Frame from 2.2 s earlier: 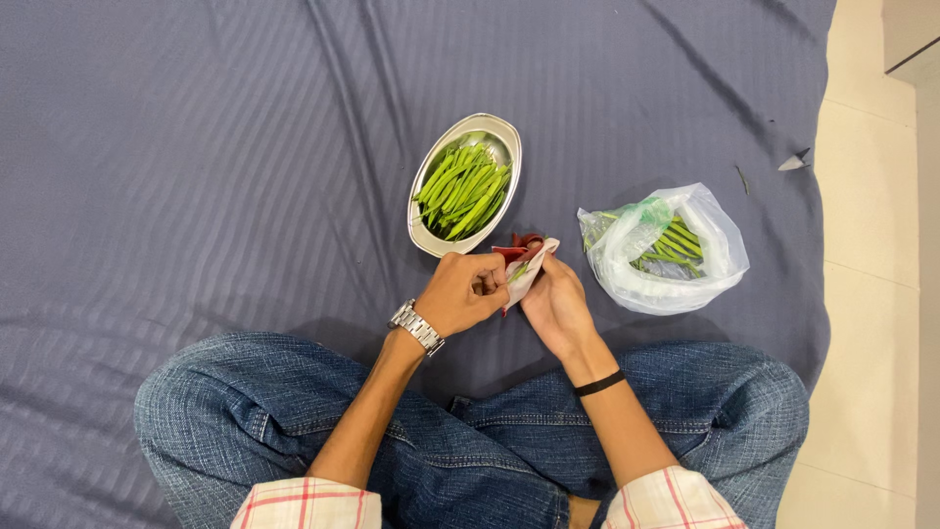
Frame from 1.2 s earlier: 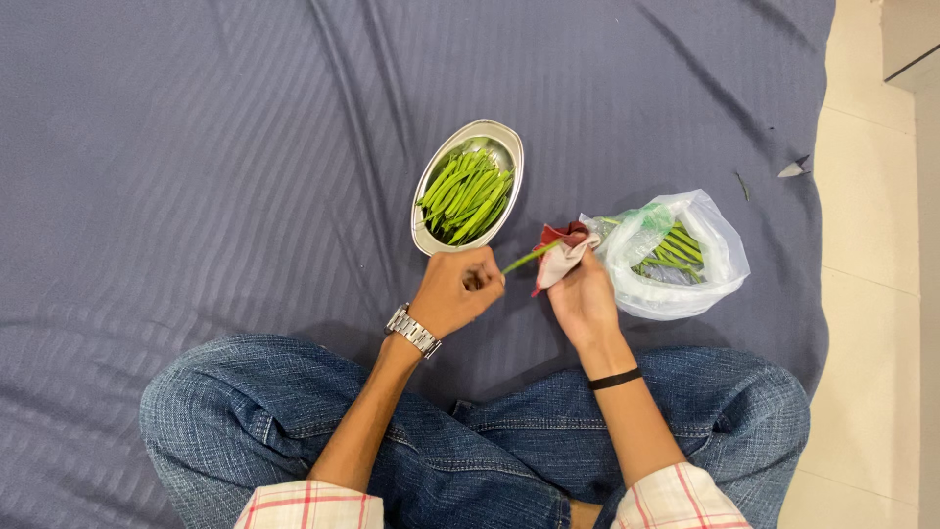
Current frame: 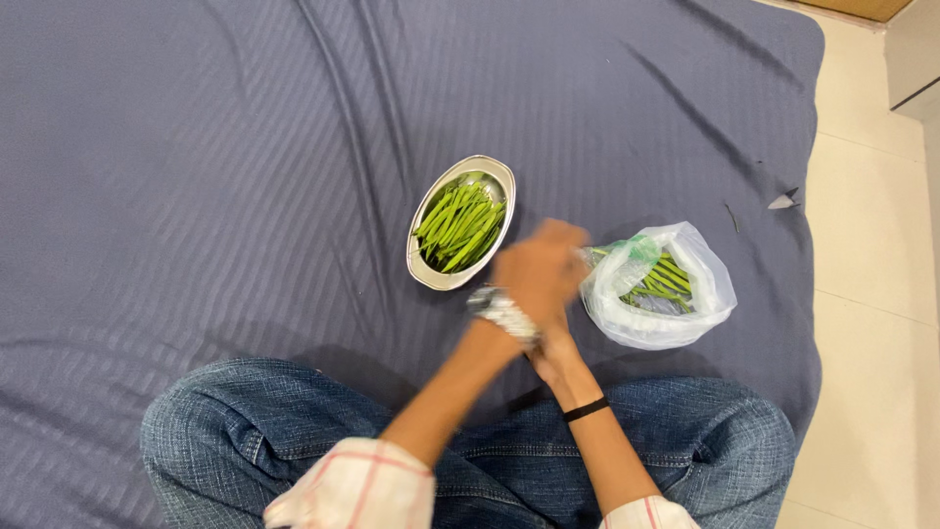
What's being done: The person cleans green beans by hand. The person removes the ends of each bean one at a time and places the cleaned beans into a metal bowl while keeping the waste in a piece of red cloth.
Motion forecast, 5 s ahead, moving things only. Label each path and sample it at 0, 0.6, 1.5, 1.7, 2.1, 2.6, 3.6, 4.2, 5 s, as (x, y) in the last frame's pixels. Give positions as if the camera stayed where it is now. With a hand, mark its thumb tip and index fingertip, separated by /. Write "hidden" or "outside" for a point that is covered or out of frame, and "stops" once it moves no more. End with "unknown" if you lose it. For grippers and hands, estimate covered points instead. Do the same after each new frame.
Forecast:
red and white cloth: hidden (515, 299) (505, 301) (498, 306) (495, 304) (496, 310) (505, 308) (519, 301) (513, 298)
green bean: hidden hidden (494, 275) (501, 278) (498, 270) (504, 269) (501, 292) (500, 302) (483, 289)
left hand: (575, 270)/(578, 247) (648, 284)/(647, 284) (480, 299)/(483, 300) (483, 306)/(484, 307) (479, 302)/(481, 306) (485, 308)/(484, 311) (486, 313)/(483, 314) (488, 316)/(481, 318) (480, 306)/(472, 304)
right hand: (531, 277)/(514, 276) (528, 279)/(514, 281) (511, 296)/(494, 295) (499, 298)/(489, 293) (495, 297)/(484, 294) (500, 297)/(482, 298) (518, 286)/(502, 284) (531, 287)/(518, 283) (529, 274)/(504, 281)

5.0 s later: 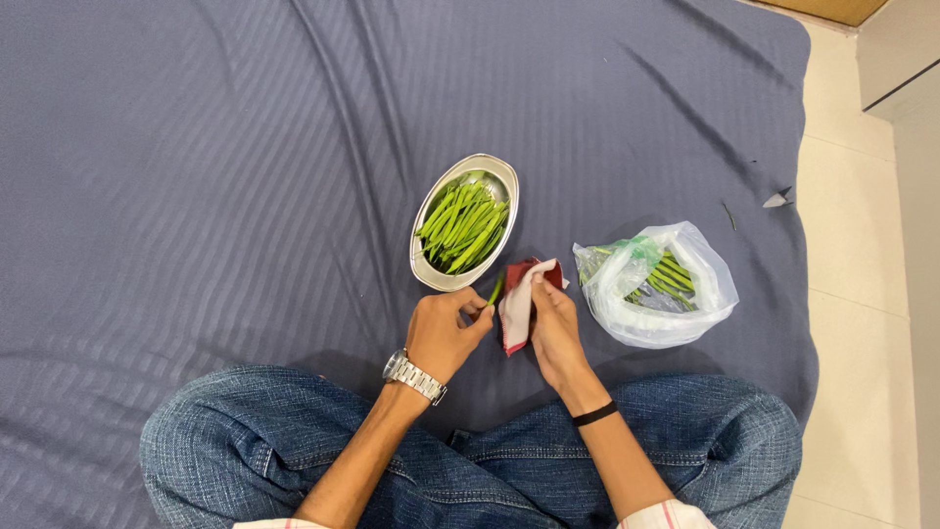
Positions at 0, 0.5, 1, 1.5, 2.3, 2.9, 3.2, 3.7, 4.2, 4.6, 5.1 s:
red and white cloth: (523, 300) (511, 300) (512, 308) (500, 320) (489, 325) (481, 330) (479, 329) (479, 329) (483, 328) (487, 324) (500, 318)
green bean: (495, 292) (501, 280) (505, 287) (488, 290) (477, 295) (465, 292) (462, 289) (460, 287) (460, 284) (463, 284) (457, 269)
left hand: (492, 309)/(484, 308) (496, 307)/(490, 300) (500, 327)/(496, 321) (487, 287)/(483, 283) (471, 282)/(473, 283) (453, 271)/(451, 277) (444, 267)/(445, 271) (441, 264)/(443, 268) (439, 263)/(440, 265) (436, 260)/(439, 264) (429, 257)/(429, 254)
right hand: (539, 275)/(513, 282) (524, 279)/(501, 277) (518, 280)/(498, 290) (504, 286)/(486, 306) (489, 295)/(481, 320) (482, 295)/(459, 304) (485, 301)/(463, 310) (487, 303)/(469, 318) (490, 299)/(469, 310) (497, 294)/(475, 306) (517, 288)/(491, 293)

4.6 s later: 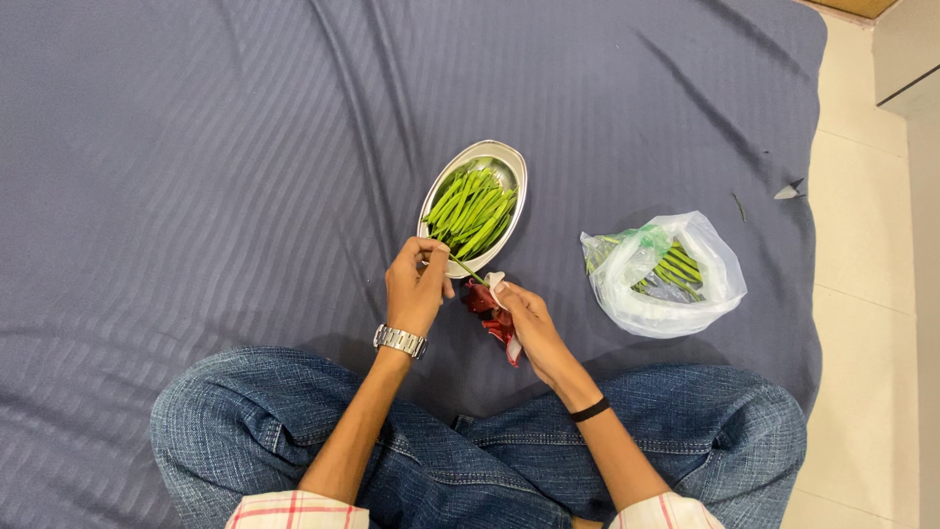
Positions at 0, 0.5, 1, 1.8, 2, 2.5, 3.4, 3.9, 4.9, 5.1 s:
red and white cloth: (492, 313) (505, 307) (490, 300) (493, 299) (500, 296) (539, 270) (499, 292) (505, 293) (510, 280) (504, 283)
green bean: (468, 272) (463, 257) (506, 273) (515, 272) (518, 278) (511, 266) (515, 255) (522, 250) stops
left hand: (442, 248)/(444, 251) (435, 244)/(436, 242) (486, 279)/(485, 274) (488, 296)/(486, 292) (493, 296)/(490, 296) (486, 286)/(484, 285) (490, 277)/(486, 273) (487, 275)/(488, 268) stops
right hand: (503, 283)/(480, 295) (522, 277)/(496, 281) (505, 284)/(492, 288) (505, 281)/(489, 287) (521, 272)/(503, 277) (571, 253)/(552, 254) (504, 283)/(499, 272) (531, 268)/(507, 273) (498, 291)/(498, 275) (493, 292)/(489, 276)

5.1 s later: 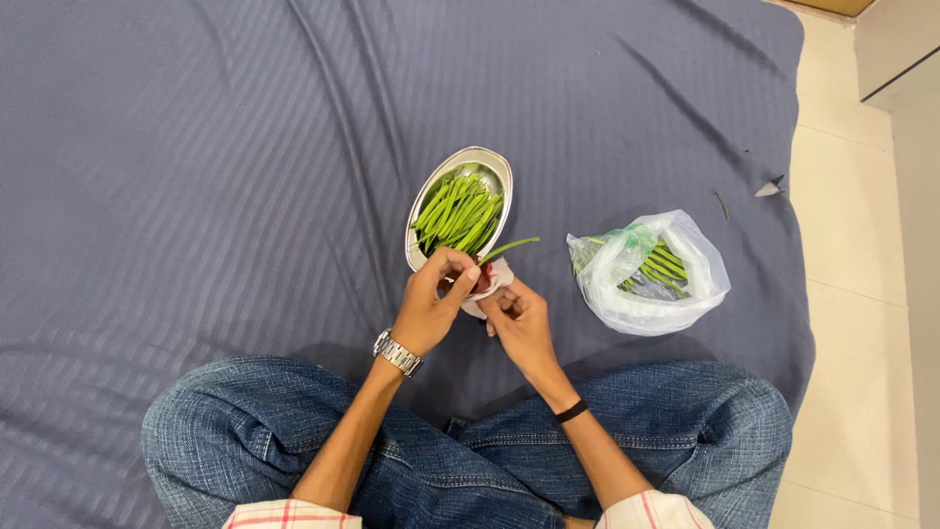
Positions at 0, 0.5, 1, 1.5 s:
red and white cloth: (491, 285) (503, 293) (523, 304) (531, 296)
green bean: (508, 247) (571, 345) (524, 275) (519, 273)
left hand: (474, 272)/(474, 271) (525, 338)/(523, 329) (483, 282)/(481, 276) (485, 285)/(483, 289)
right hand: (480, 295)/(476, 279) (498, 293)/(488, 279) (506, 295)/(499, 281) (517, 288)/(524, 260)

